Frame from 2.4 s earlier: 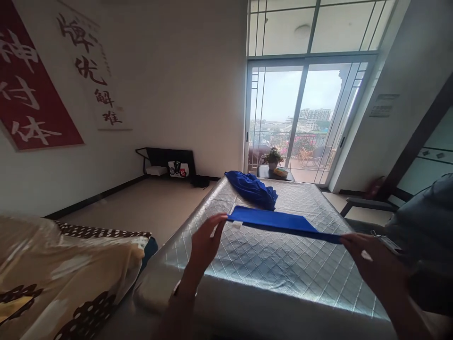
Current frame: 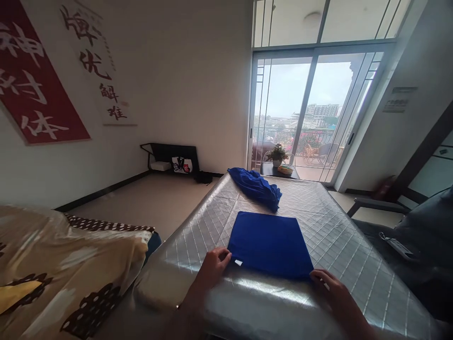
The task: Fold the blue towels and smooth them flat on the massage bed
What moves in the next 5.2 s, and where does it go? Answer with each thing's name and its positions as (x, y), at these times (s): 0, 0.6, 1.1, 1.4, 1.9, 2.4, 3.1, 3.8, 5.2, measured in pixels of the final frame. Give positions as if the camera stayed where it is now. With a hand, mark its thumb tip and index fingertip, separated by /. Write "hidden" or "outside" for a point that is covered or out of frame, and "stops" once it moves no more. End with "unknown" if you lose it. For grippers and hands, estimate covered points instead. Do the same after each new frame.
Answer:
left hand: (231, 251)/(233, 256) (226, 257)/(230, 253) (229, 248)/(232, 247) (227, 249)/(228, 248) (291, 265)/(288, 249) (245, 254)/(237, 238) (296, 248)/(290, 236) (248, 236)/(239, 224) (264, 221)/(260, 214)
right hand: (312, 275)/(308, 275) (312, 282)/(308, 285) (290, 255)/(292, 245) (288, 260)/(294, 247) (291, 261)/(296, 248) (290, 259)/(297, 249) (292, 246)/(293, 234) (289, 241)/(294, 234) (289, 227)/(294, 221)

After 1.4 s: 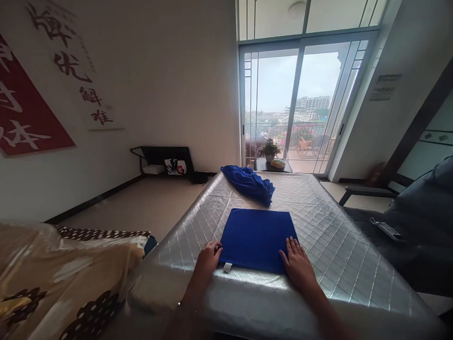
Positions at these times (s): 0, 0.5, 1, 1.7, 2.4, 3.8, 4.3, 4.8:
left hand: (220, 248)/(222, 247) (283, 258)/(281, 243) (239, 250)/(230, 236) (288, 241)/(282, 230) (241, 233)/(233, 222) (257, 217)/(253, 211) (242, 216)/(237, 209) (242, 215)/(236, 209)
right hand: (281, 253)/(287, 240) (284, 254)/(289, 241) (284, 252)/(290, 242) (285, 239)/(286, 228) (282, 235)/(287, 227) (282, 221)/(287, 215) (280, 221)/(282, 212) (278, 219)/(284, 213)

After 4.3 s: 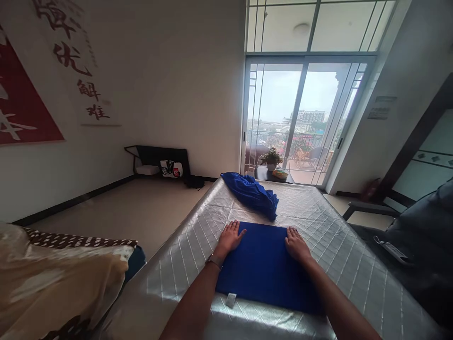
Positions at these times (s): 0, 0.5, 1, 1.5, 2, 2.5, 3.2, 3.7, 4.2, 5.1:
left hand: (246, 230)/(240, 222) (245, 230)/(238, 222) (263, 228)/(254, 220) (268, 232)/(261, 224) (250, 229)/(242, 220) (251, 227)/(244, 217) (253, 243)/(246, 232) (246, 243)/(236, 232) (298, 279)/(292, 259) (288, 287)/(280, 263)
right hand: (287, 238)/(289, 228) (285, 236)/(290, 228) (283, 235)/(289, 228) (284, 236)/(289, 228) (284, 240)/(288, 231) (285, 246)/(291, 237) (287, 246)/(291, 236) (291, 270)/(295, 254) (294, 273)/(294, 257) (294, 289)/(296, 269)

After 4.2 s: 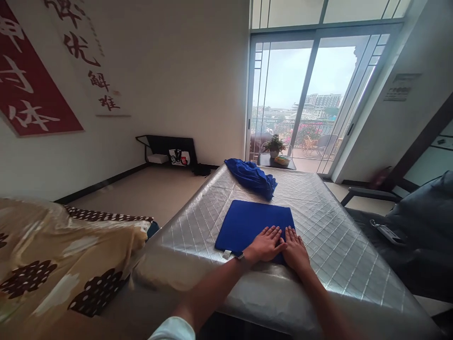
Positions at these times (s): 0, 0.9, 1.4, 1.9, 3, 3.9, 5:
left hand: (285, 244)/(282, 230) (275, 248)/(271, 232) (252, 243)/(248, 228) (243, 246)/(235, 228) (252, 242)/(247, 228) (267, 239)/(258, 225) (241, 226)/(232, 215)
right hand: (283, 241)/(286, 229) (282, 252)/(286, 239) (282, 252)/(286, 239) (283, 250)/(287, 238) (280, 244)/(287, 233) (281, 233)/(286, 224) (282, 222)/(285, 215)

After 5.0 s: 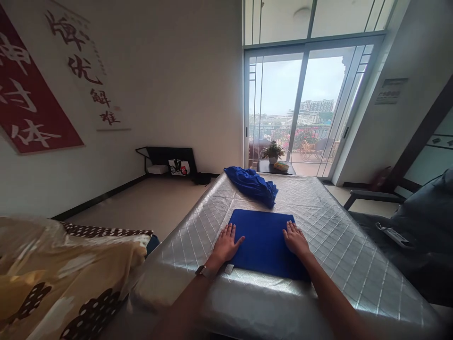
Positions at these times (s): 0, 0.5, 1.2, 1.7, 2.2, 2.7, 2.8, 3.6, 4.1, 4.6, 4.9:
left hand: (243, 237)/(233, 226) (294, 233)/(289, 225) (242, 224)/(233, 216) (242, 224)/(234, 217) (276, 228)/(271, 218) (259, 217)/(252, 212) (250, 215)/(243, 210) (247, 215)/(239, 210) (254, 217)/(249, 209) (279, 224)/(275, 217) (246, 218)/(238, 212)
right hand: (285, 232)/(288, 223) (288, 237)/(288, 226) (285, 230)/(288, 223) (282, 222)/(286, 216) stops

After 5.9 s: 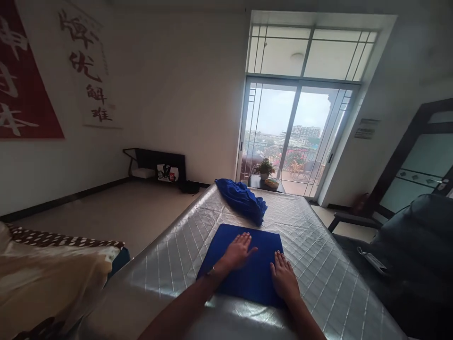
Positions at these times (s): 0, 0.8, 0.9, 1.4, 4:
blue square towel with white tag: (245, 262) (245, 262) (245, 262) (249, 262) (292, 207)
left hand: (255, 248)/(251, 237) (226, 269)/(221, 252) (227, 269)/(221, 252) (221, 273)/(219, 269) (274, 214)/(271, 214)
right hand: (273, 266)/(275, 254) (273, 266)/(275, 253) (275, 273)/(275, 258) (287, 306)/(282, 307) (322, 218)/(319, 221)

